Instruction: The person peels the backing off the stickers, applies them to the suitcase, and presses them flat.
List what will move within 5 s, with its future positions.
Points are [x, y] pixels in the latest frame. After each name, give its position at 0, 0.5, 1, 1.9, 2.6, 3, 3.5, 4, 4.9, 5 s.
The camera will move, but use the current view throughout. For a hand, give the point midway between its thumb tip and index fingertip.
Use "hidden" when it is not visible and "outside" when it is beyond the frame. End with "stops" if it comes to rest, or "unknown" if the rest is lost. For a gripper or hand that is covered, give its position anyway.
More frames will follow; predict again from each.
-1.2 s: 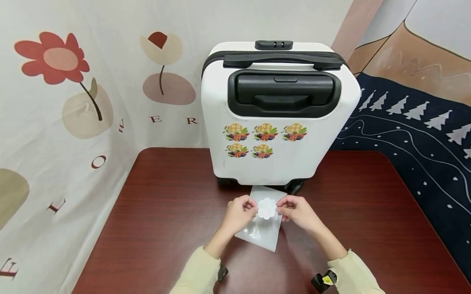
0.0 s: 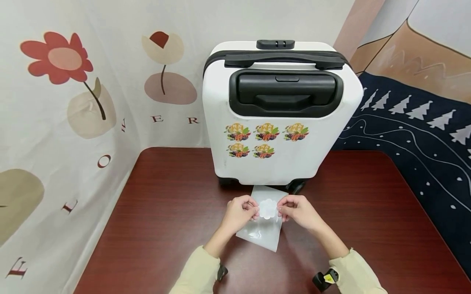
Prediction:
colorful fruit sticker: [268, 209] [269, 203] [275, 202] [271, 214] [273, 190] [276, 183] [280, 176] [288, 157] [290, 153] [290, 152]
left hand: [252, 209] [254, 204] [259, 202] [265, 201] [258, 189] [261, 186] [265, 179] [273, 162] [275, 157] [274, 157]
right hand: [271, 210] [274, 205] [279, 203] [272, 206] [276, 199] [277, 193] [283, 183] [291, 164] [292, 156] [292, 156]

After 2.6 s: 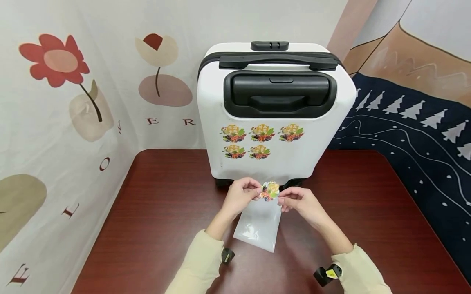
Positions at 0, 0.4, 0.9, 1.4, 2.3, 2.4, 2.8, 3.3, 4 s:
colorful fruit sticker: [269, 191] [272, 183] [276, 176] [284, 158] [286, 153] stops
left hand: [255, 190] [257, 187] [261, 180] [269, 163] [271, 158] [270, 158] [269, 159] [267, 162] [265, 164]
right hand: [273, 199] [273, 194] [279, 183] [286, 164] [288, 156] [287, 156] [288, 156] [272, 158] [270, 160]

